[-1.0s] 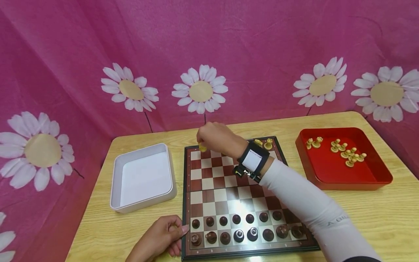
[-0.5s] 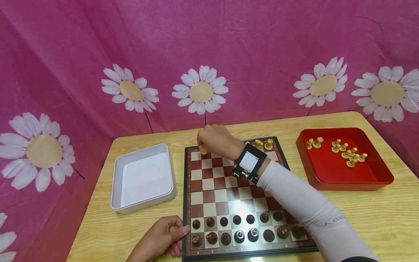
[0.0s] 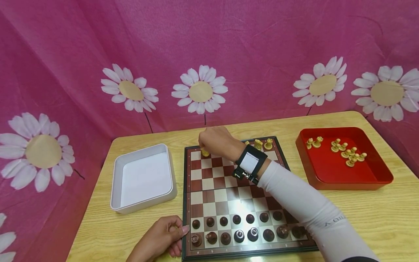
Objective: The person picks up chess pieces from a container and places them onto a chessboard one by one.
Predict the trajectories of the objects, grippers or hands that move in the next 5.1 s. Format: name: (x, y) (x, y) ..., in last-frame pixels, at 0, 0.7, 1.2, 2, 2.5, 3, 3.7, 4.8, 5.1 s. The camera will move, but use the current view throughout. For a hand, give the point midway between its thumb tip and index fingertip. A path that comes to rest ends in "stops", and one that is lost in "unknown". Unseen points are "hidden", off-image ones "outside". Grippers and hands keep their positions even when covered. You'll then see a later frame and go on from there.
right hand: (210, 145) (210, 147) (209, 147) (208, 147) (211, 146) (211, 147) (226, 144) (291, 130) (303, 131)

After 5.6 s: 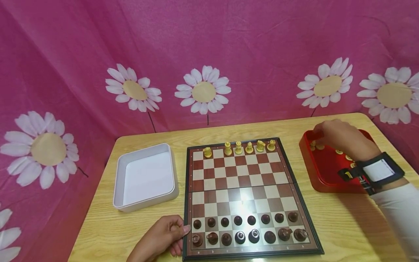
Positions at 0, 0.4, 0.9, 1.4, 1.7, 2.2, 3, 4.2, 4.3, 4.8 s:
cream chess bishop: (313, 146) (313, 146) (313, 147) (313, 147) (313, 145) (316, 140) (302, 130) (264, 131) (262, 131) (250, 131)
right hand: (311, 143) (309, 145) (310, 144) (313, 145) (312, 144) (314, 139) (300, 128) (264, 129) (262, 129) (252, 131)

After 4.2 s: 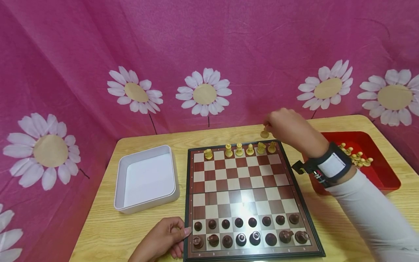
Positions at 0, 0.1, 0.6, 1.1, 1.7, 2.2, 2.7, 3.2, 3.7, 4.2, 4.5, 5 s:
cream chess bishop: (265, 132) (263, 132) (251, 132) (239, 135) (224, 141) (219, 147) (218, 153) stops
right hand: (265, 130) (263, 131) (252, 132) (241, 134) (226, 141) (220, 146) (222, 149) (221, 149) (222, 148) (223, 149) (221, 149) (227, 145)

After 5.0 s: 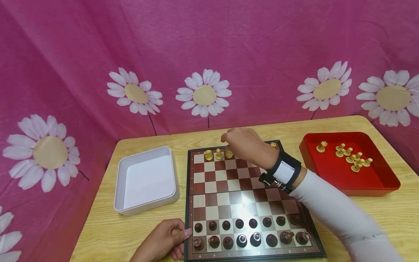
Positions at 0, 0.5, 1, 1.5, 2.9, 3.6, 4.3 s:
right hand: (227, 145) (256, 141) (281, 135) (307, 134) (318, 147) (317, 145) (317, 135)

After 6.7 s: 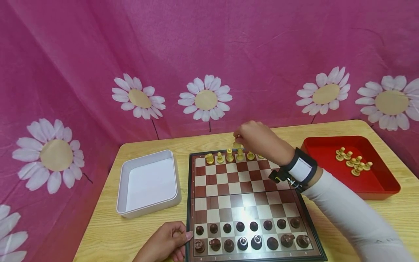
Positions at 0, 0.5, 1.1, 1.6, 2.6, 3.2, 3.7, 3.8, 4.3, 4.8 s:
cream chess rook: (237, 143) (219, 147) (205, 150) (199, 154) hidden hidden hidden hidden (199, 159) (199, 159)
right hand: (236, 141) (219, 145) (207, 148) (202, 151) (201, 153) (201, 153) (201, 154) (202, 154) (208, 154) (242, 142)

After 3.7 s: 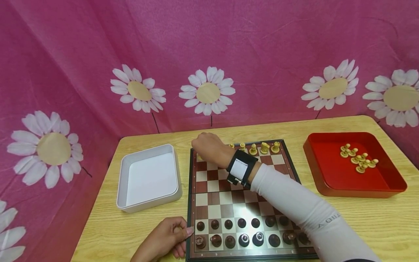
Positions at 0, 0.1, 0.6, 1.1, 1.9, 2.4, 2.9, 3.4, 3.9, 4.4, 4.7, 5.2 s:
right hand: (203, 149) (204, 150) (209, 150) (245, 138) (317, 127) (341, 137) (341, 151) (339, 155) (338, 154) (336, 151) (340, 153) (338, 143)

